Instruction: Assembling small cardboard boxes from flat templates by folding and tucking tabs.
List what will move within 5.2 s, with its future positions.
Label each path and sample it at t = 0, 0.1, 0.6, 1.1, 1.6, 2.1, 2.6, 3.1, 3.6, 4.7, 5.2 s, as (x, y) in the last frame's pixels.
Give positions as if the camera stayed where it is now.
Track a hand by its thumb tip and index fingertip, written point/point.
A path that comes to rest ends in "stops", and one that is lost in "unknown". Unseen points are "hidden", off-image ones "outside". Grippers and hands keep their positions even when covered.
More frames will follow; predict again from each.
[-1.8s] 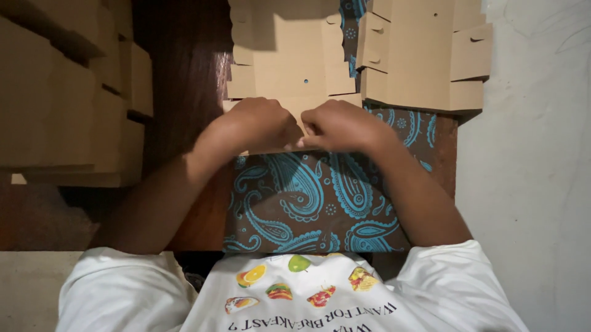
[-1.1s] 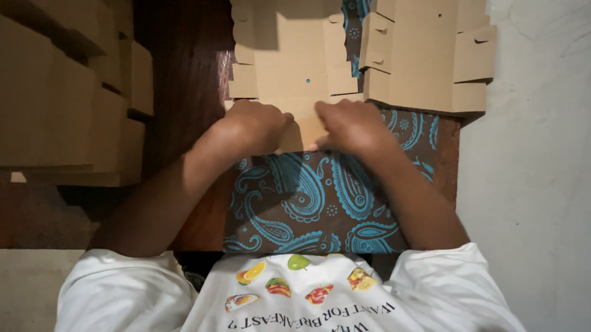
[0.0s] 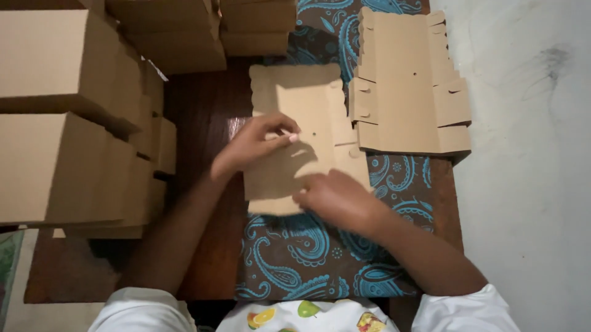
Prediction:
brown cardboard box template: (302, 136) (301, 148) (299, 158) (297, 159) (297, 162) (297, 162) (298, 160) (297, 163) (298, 163) (290, 151) (300, 140)
left hand: (296, 143)/(299, 130) (291, 134)/(292, 119) (302, 139)/(291, 98) (300, 139)/(295, 96) (293, 137)/(290, 106) (290, 136)/(285, 108) (281, 132)/(272, 91) (294, 134)/(272, 89) (269, 118)/(271, 104) (267, 119)/(251, 95) (261, 110)/(253, 86)
right hand: (303, 203)/(304, 204) (308, 220)/(309, 220) (302, 112)/(311, 87) (298, 120)/(303, 87) (296, 130)/(304, 80) (327, 99)/(324, 74) (328, 89)/(338, 79) (320, 107)/(317, 88) (323, 100)/(322, 93) (319, 116)/(320, 84) (337, 103)/(341, 71)

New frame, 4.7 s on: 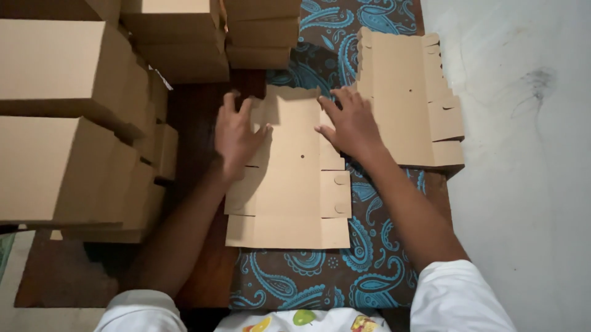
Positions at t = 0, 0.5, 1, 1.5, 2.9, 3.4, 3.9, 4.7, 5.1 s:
brown cardboard box template: (291, 162) (301, 151) (299, 145) (298, 144) (297, 149) (297, 148) (297, 147) (300, 147) (293, 148)
left hand: (269, 131)/(255, 107) (264, 121)/(258, 98) (275, 129)/(278, 118) (278, 134)/(275, 123) (277, 162)/(278, 152) (271, 150)/(273, 149) (263, 162)/(257, 141) (244, 156)/(242, 143) (234, 157)/(233, 145)
right hand: (319, 129)/(321, 99) (338, 117)/(342, 87) (326, 125)/(322, 113) (324, 124)/(323, 111) (325, 150)/(326, 129) (325, 147)/(319, 143) (328, 152)/(331, 140) (334, 167)/(353, 153) (336, 168)/(347, 160)

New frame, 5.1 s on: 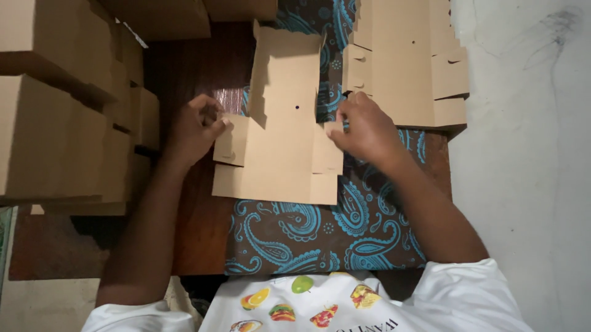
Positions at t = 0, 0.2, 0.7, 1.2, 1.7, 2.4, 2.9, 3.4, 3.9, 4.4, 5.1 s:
brown cardboard box template: (284, 113) (285, 102) (286, 105) (285, 104) (285, 103) (284, 105) (284, 106) (285, 106) (283, 105) (279, 102) (279, 102)
left hand: (222, 124)/(221, 111) (229, 120)/(226, 105) (266, 147)/(269, 141) (265, 147)/(261, 130) (236, 145)/(255, 136) (240, 173)/(253, 145) (272, 183)/(257, 144) (269, 197)/(263, 142) (270, 196)/(263, 141) (267, 166)/(261, 142) (244, 200)/(251, 163)
right hand: (330, 133)/(342, 123) (337, 110)/(341, 110) (316, 141)/(306, 126) (316, 145)/(316, 125) (346, 160)/(319, 125) (328, 169)/(317, 123) (320, 176)/(317, 134) (322, 182)/(319, 137) (324, 188)/(314, 132) (322, 164)/(312, 128) (340, 178)/(324, 149)

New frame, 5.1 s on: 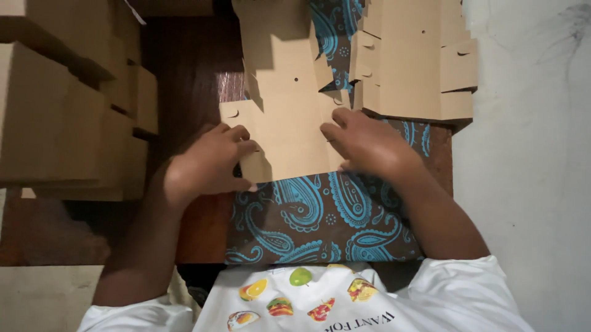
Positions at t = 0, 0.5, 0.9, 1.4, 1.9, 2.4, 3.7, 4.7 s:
brown cardboard box template: (285, 88) (288, 87) (285, 93) (286, 104) (285, 104) (287, 106) stops
left hand: (247, 189)/(254, 150) (293, 55)/(282, 12) (280, 80)/(263, 39) (296, 70)/(280, 51) (296, 58)/(290, 49) (313, 89)/(317, 69) (315, 83)/(327, 39) (321, 87)/(325, 45)
right hand: (345, 168)/(330, 139) (288, 47)/(282, 11) (298, 71)/(318, 29) (283, 43)/(298, 8) (321, 39)/(314, 34) (323, 14)/(317, 12) (328, 40)/(330, 30) (326, 38)/(336, 27)

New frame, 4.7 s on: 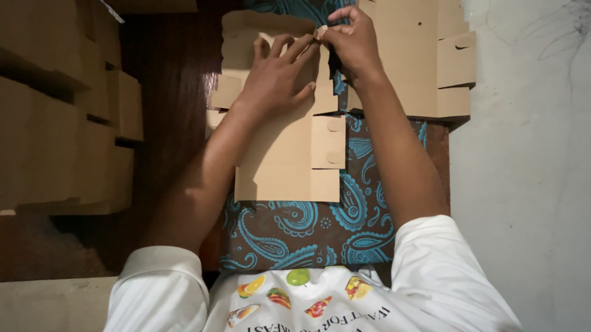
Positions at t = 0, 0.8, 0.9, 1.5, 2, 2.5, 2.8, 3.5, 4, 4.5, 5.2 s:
left hand: (314, 85)/(317, 41) (317, 92)/(318, 41) (316, 93)/(319, 40) (309, 78)/(307, 71) (234, 33)/(222, 18) (242, 37)/(242, 37) (260, 42)/(247, 45) (241, 39)/(251, 33) (238, 30)/(236, 21) (238, 30)/(242, 26) (241, 35)/(246, 30)
right hand: (318, 33)/(328, 20) (320, 33)/(324, 30) (319, 34)/(321, 32) (325, 34)/(327, 44) (313, 32)/(322, 15) (271, 104)/(255, 69) (253, 63)/(252, 17) (254, 73)/(250, 36) (255, 70)/(244, 31) (255, 68)/(256, 33) (262, 62)/(255, 39)

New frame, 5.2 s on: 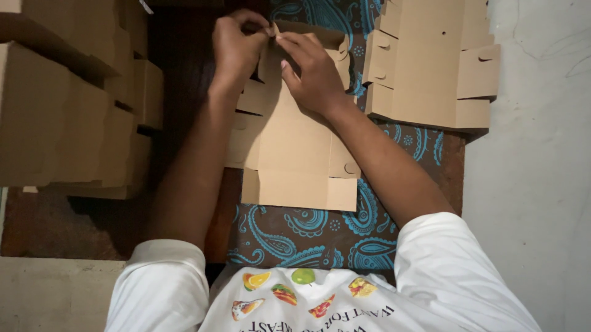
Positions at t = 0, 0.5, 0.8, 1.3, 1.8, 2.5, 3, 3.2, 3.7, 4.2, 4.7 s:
left hand: (264, 33)/(269, 28) (264, 32)/(267, 24) (269, 28)/(268, 23) (271, 28)/(269, 22) (269, 27)/(270, 23) (272, 27)/(269, 24) (270, 29)/(267, 25) (271, 30)/(268, 26) (272, 27)/(269, 25) stops

